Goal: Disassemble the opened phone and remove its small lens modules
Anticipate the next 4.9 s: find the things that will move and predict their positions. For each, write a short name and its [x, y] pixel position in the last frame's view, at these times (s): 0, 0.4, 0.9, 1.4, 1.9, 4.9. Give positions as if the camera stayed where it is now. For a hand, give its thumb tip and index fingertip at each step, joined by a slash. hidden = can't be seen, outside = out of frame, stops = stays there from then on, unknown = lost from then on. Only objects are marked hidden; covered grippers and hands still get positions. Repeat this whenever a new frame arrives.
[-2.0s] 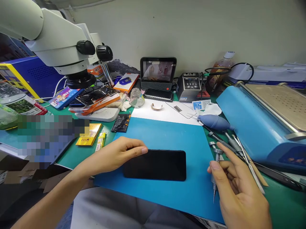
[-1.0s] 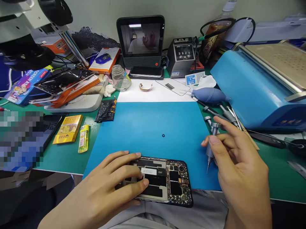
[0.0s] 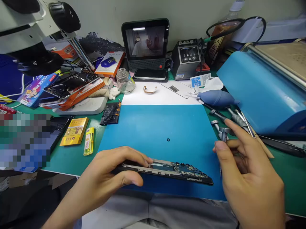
opened black smartphone: [164, 172] [156, 166] [149, 182] [151, 173] [154, 167] [146, 147]
gray precision screwdriver: [223, 145] [214, 141] [233, 139] stops
small black lens ring: [168, 139] [168, 139] [166, 138] [175, 142] hidden [207, 136]
left hand: [143, 177]/[147, 168] [131, 164]/[139, 161] [124, 195]/[134, 191] [127, 184]/[138, 182] [134, 186]/[141, 176] [118, 139]/[132, 141]
right hand: [216, 140]/[225, 121] [208, 136]/[206, 122] [172, 139]/[168, 138] [181, 141]/[178, 141] [183, 148]/[179, 148] outside/[285, 170]

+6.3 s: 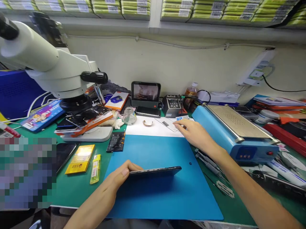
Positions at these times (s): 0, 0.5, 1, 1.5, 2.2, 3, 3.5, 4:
opened black smartphone: [152, 172] [150, 170] [147, 172] [145, 170] [143, 168] [131, 169] [130, 170] [132, 168]
small dark pry blade: [165, 123] [165, 123] [165, 123] [166, 122] [156, 134] [131, 165] [127, 166] [131, 163]
left hand: [131, 163]/[142, 180] [129, 163]/[141, 167] [126, 164]/[140, 169] [125, 164]/[140, 166] [123, 162]/[135, 164] [122, 172]/[134, 165] [121, 172]/[134, 164] [122, 170]/[134, 162]
right hand: [172, 128]/[175, 125] [165, 122]/[169, 120] [164, 122]/[167, 120] [162, 122]/[166, 120] unknown

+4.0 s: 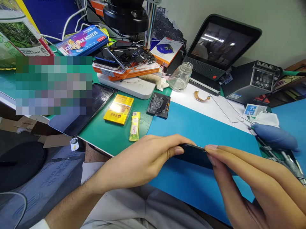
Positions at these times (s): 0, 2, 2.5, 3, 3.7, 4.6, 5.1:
opened black smartphone: [198, 155] [198, 152] [197, 153] [197, 154] [198, 155] [202, 162] [222, 167]
small dark pry blade: [204, 150] hidden hidden hidden [202, 149] [206, 158] outside
left hand: [181, 150]/[198, 146] [174, 148]/[197, 150] [171, 148]/[198, 148] [186, 145]/[202, 151] [189, 146]/[200, 156] [183, 158]/[197, 160] [181, 157]/[194, 161]

